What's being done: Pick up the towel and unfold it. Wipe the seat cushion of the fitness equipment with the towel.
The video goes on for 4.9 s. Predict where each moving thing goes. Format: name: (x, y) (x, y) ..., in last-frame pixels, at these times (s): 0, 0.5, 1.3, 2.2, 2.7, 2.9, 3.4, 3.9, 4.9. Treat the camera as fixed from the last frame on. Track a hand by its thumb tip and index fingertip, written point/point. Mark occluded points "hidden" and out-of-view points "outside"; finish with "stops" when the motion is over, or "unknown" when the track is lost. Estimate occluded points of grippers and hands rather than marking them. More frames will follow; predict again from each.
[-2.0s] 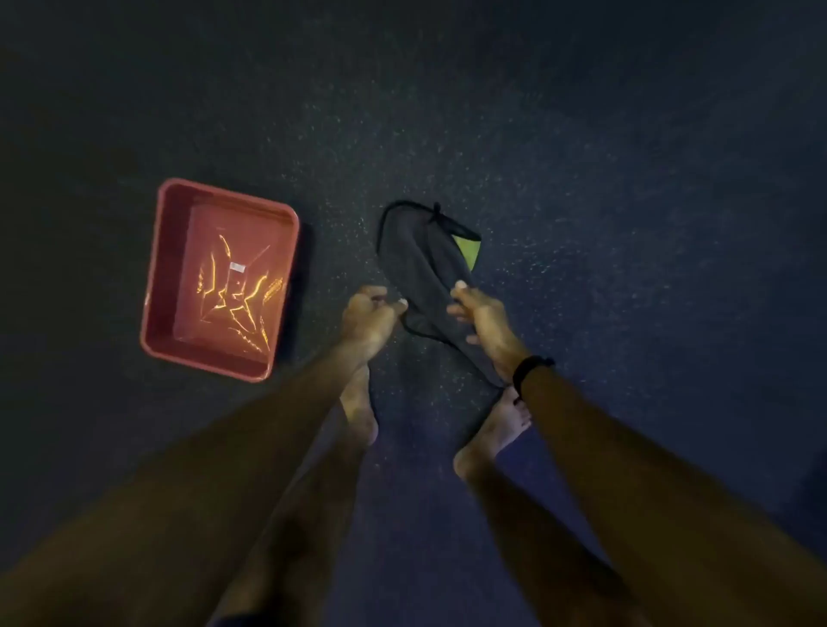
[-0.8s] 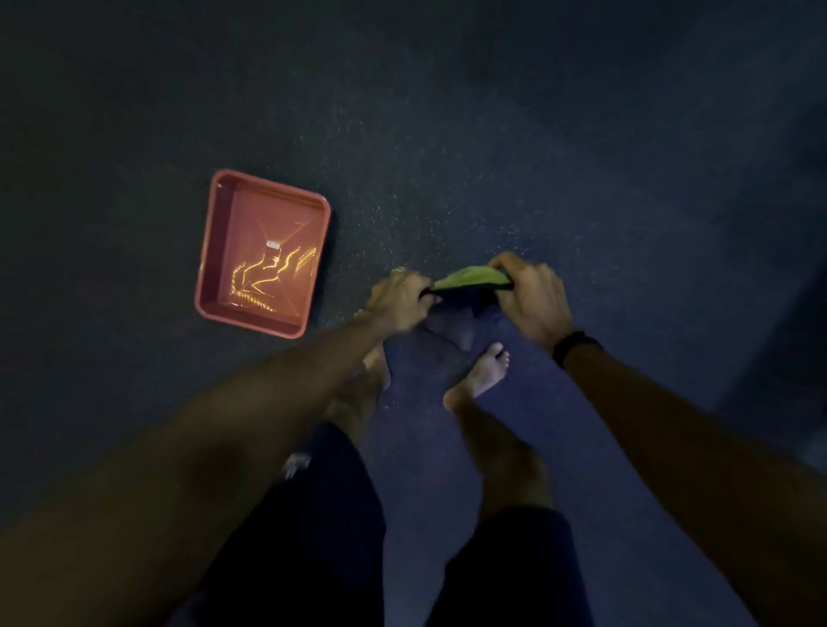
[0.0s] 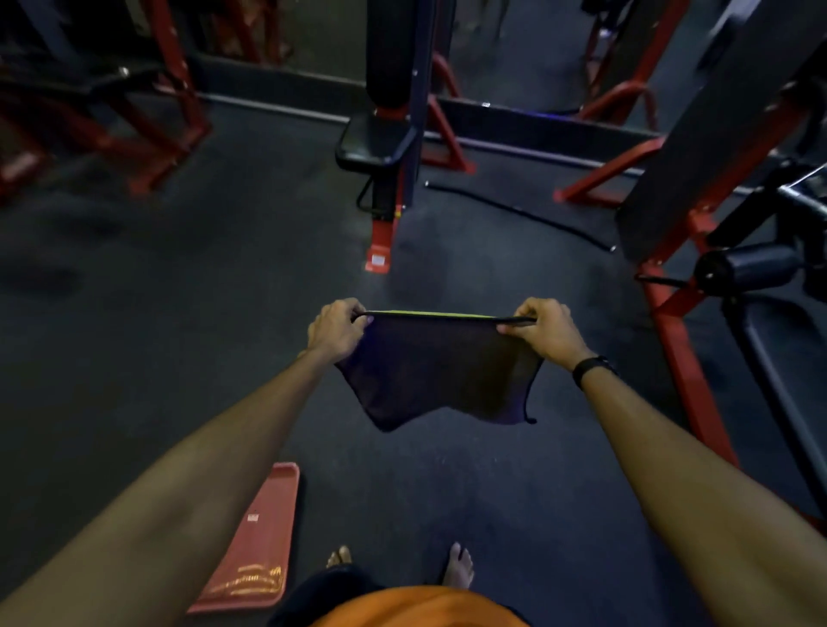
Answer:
gray and green towel: (439, 362) (447, 317) (456, 307) (503, 242) (544, 115) (501, 168) (531, 303) (750, 301) outside
left hand: (368, 315)/(366, 316) (359, 238)/(373, 236) (475, 181)/(497, 189) (480, 149)/(486, 128) outside (462, 200)/(461, 192) (505, 234)/(505, 235) (730, 231)/(730, 216) outside
right hand: (497, 328)/(517, 327) (566, 287)/(553, 283) (511, 186)/(503, 167) (626, 173)/(619, 149) outside (524, 219)/(524, 205) (607, 271)/(606, 268) outside outside

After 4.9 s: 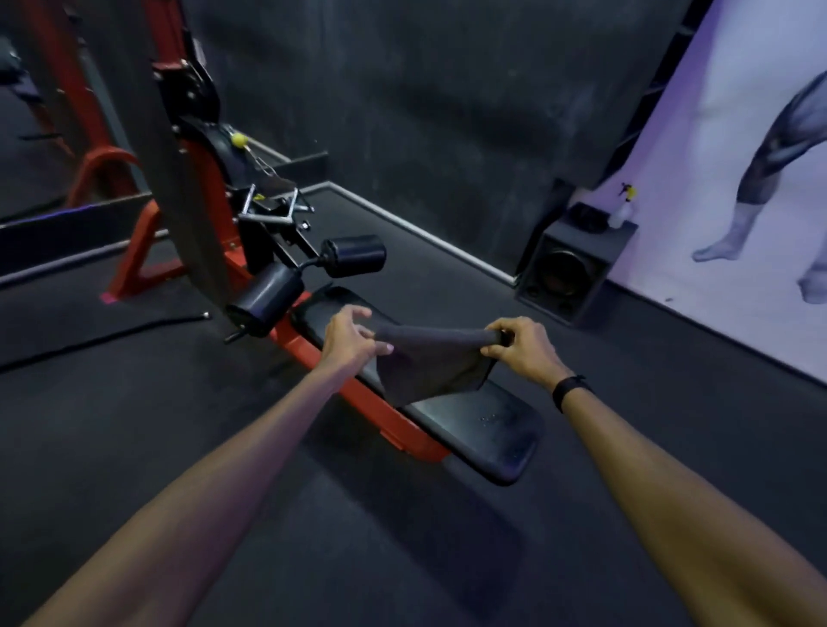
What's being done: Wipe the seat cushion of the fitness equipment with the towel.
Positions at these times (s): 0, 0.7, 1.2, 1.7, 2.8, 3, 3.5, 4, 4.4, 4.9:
gray and green towel: (435, 359) (498, 329) (487, 387) (465, 401) (423, 409) (476, 445) (481, 450) (456, 437) (496, 467) (501, 469)
left hand: (393, 351)/(374, 321) (461, 326)/(459, 317) (488, 421)/(485, 412) (453, 426)/(434, 437) (440, 447)/(419, 460) (444, 449)/(421, 462) (444, 451)/(422, 466) (437, 452)/(419, 464) (436, 445)/(419, 456) (437, 438)/(424, 449)
right hand: (484, 353)/(484, 340) (527, 316)/(522, 304) (543, 374)/(543, 373) (468, 433)/(441, 402) (421, 435)/(413, 428) (484, 477)/(473, 471) (500, 483)/(489, 476) (458, 467)/(448, 458) (527, 484)/(510, 487) (535, 470)/(517, 483)

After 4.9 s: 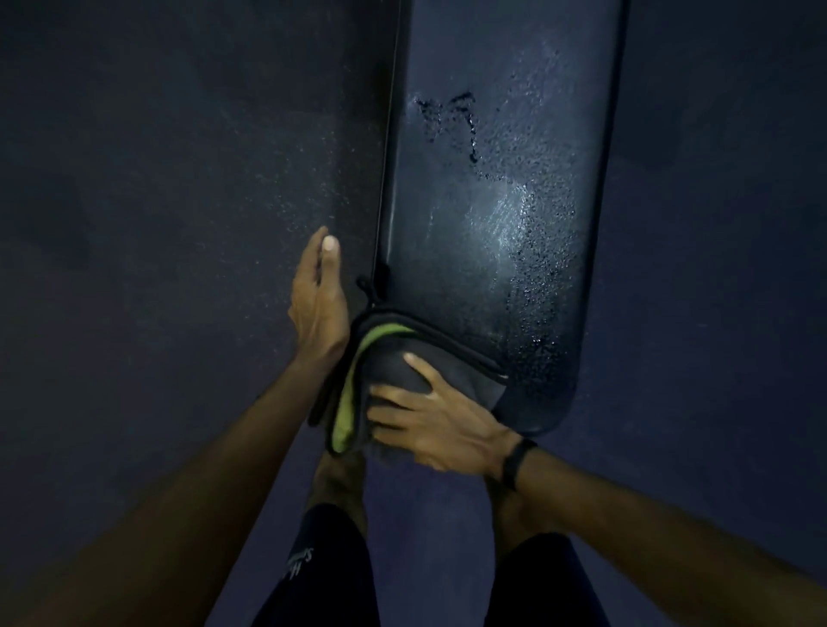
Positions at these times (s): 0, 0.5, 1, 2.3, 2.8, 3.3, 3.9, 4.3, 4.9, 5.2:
gray and green towel: (407, 379) (476, 411) (520, 389) (560, 240) (563, 241) (569, 223) (553, 209) (548, 197) (520, 379) (516, 220)
left hand: (327, 237)/(323, 227) (358, 242)/(349, 227) (377, 216)/(371, 234) (373, 232)/(389, 269) (371, 234)/(378, 264) (373, 230)/(382, 263) (371, 232)/(379, 262) (372, 232)/(380, 260) (368, 232)/(388, 256) (369, 233)/(388, 262)
right hand: (433, 442)/(393, 418) (482, 443)/(453, 439) (510, 441)/(499, 397) (577, 193)/(623, 185) (572, 225)/(621, 205) (577, 165)/(618, 159) (525, 175)/(558, 152) (533, 161)/(566, 144) (479, 383)/(482, 343) (490, 197)/(512, 164)

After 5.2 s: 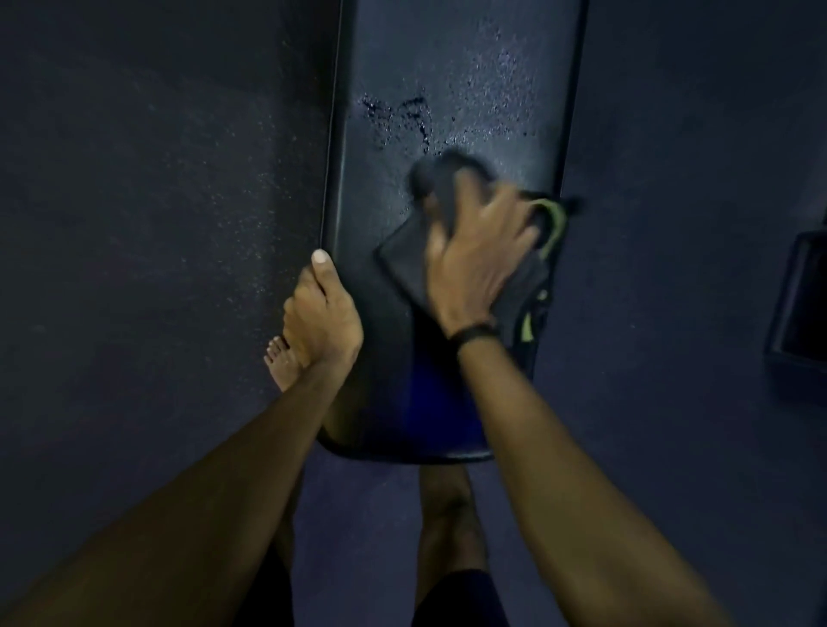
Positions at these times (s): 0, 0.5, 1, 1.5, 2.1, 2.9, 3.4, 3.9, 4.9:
gray and green towel: (472, 243) (395, 199) (369, 159) (372, 417) (523, 181) (514, 268) (485, 385) (482, 235) (449, 153)
left hand: (312, 254)/(335, 282) (225, 247)/(252, 240) (176, 259)/(197, 248) (228, 255)/(244, 245) (302, 261)/(307, 274) (309, 262)/(326, 277) (308, 264)/(320, 272) (309, 262)/(321, 271) (304, 254)/(327, 279)
right hand: (445, 218)/(468, 184) (353, 170)/(373, 125) (316, 154)/(321, 130) (327, 468)/(311, 432) (496, 146)/(524, 113) (491, 232)/(514, 195) (406, 395)/(449, 354) (407, 229)/(463, 178) (379, 112)/(430, 82)

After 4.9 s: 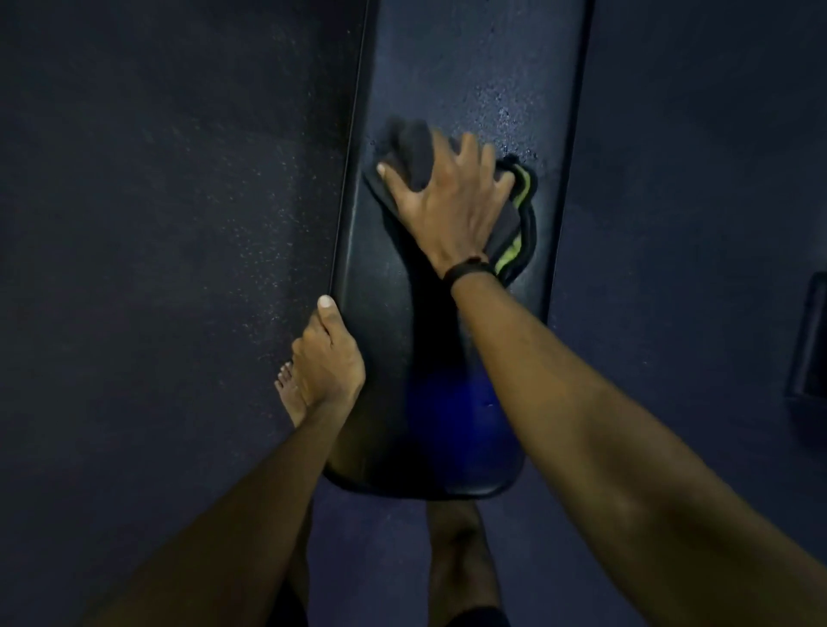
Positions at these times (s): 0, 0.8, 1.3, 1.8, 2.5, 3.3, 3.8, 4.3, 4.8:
gray and green towel: (452, 200) (492, 446) (531, 385) (555, 158) (527, 266) (503, 318) (513, 117) (499, 91) (499, 72)
left hand: (314, 292)/(336, 312) (315, 276)/(327, 285) (335, 152)/(345, 211) (333, 153)/(334, 212) (332, 153)/(349, 216) (333, 154)/(349, 218) (334, 154)/(339, 213) (334, 145)/(349, 213) (332, 143)/(347, 197)
right hand: (388, 165)/(436, 138) (445, 431)/(481, 404) (536, 331)/(553, 336) (546, 114)/(601, 127) (509, 230)/(540, 219) (463, 302)/(481, 273) (468, 76)/(503, 55) (449, 53)/(483, 39) (449, 33)/(487, 24)

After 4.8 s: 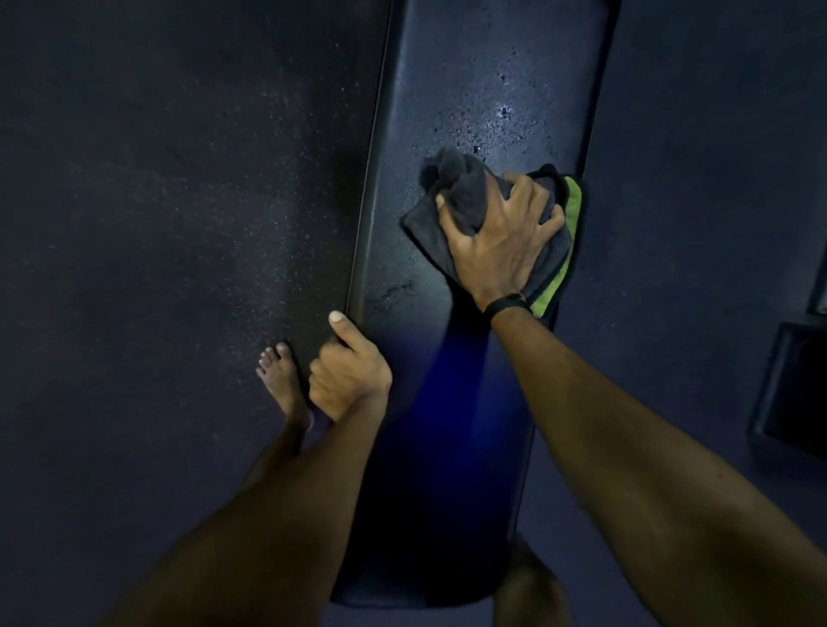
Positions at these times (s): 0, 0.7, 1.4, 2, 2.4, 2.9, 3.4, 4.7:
gray and green towel: (494, 230) (424, 366) (391, 221) (436, 218) (466, 408) (495, 414) (533, 324) (570, 153)
left hand: (333, 313)/(346, 339) (283, 303)/(320, 308) (236, 311)/(288, 306) (281, 291)/(330, 301) (290, 274)/(339, 293) (332, 233)/(367, 267) (339, 170)/(351, 210) (356, 159)/(373, 224)
right hand: (448, 196)/(484, 182) (370, 364)/(384, 318) (330, 234)/(354, 206) (375, 210)/(410, 188) (412, 413)/(431, 373) (446, 409)/(472, 378) (500, 296)/(536, 273) (569, 141)/(613, 142)

